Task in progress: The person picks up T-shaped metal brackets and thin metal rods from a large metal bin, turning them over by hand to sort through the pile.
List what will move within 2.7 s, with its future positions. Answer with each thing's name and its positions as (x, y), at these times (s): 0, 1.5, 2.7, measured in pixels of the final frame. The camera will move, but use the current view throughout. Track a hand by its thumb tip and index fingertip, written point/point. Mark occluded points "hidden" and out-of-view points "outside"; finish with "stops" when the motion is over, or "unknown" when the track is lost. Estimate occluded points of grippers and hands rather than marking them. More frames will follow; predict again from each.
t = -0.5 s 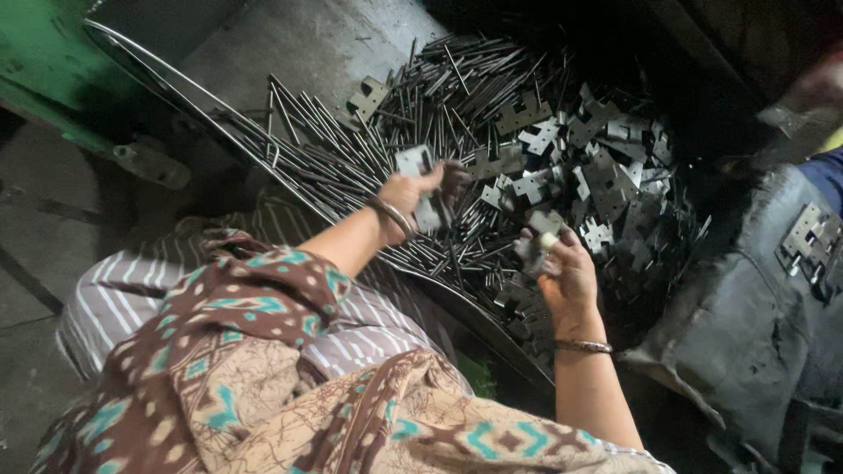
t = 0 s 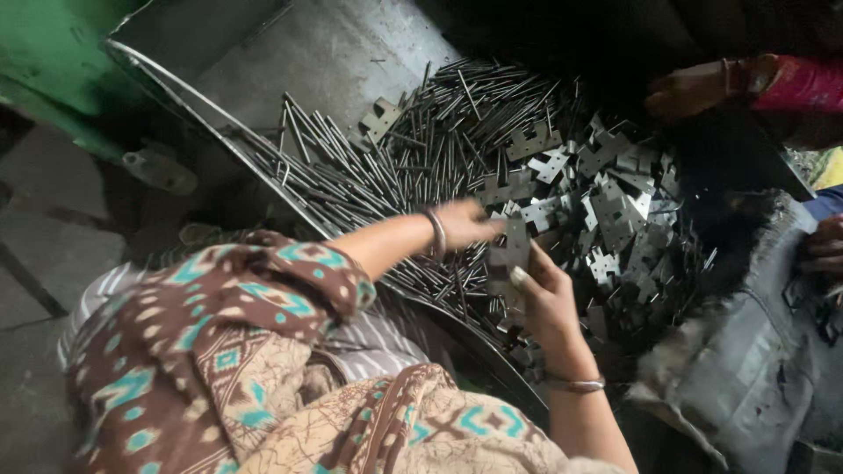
notched metal hinge bracket: (515, 246) (434, 217) (467, 264)
left hand: (506, 228)/(478, 211) (416, 219)/(418, 212) (467, 225)/(498, 234)
right hand: (512, 271)/(518, 233) (502, 231)/(496, 210) (515, 271)/(542, 228)

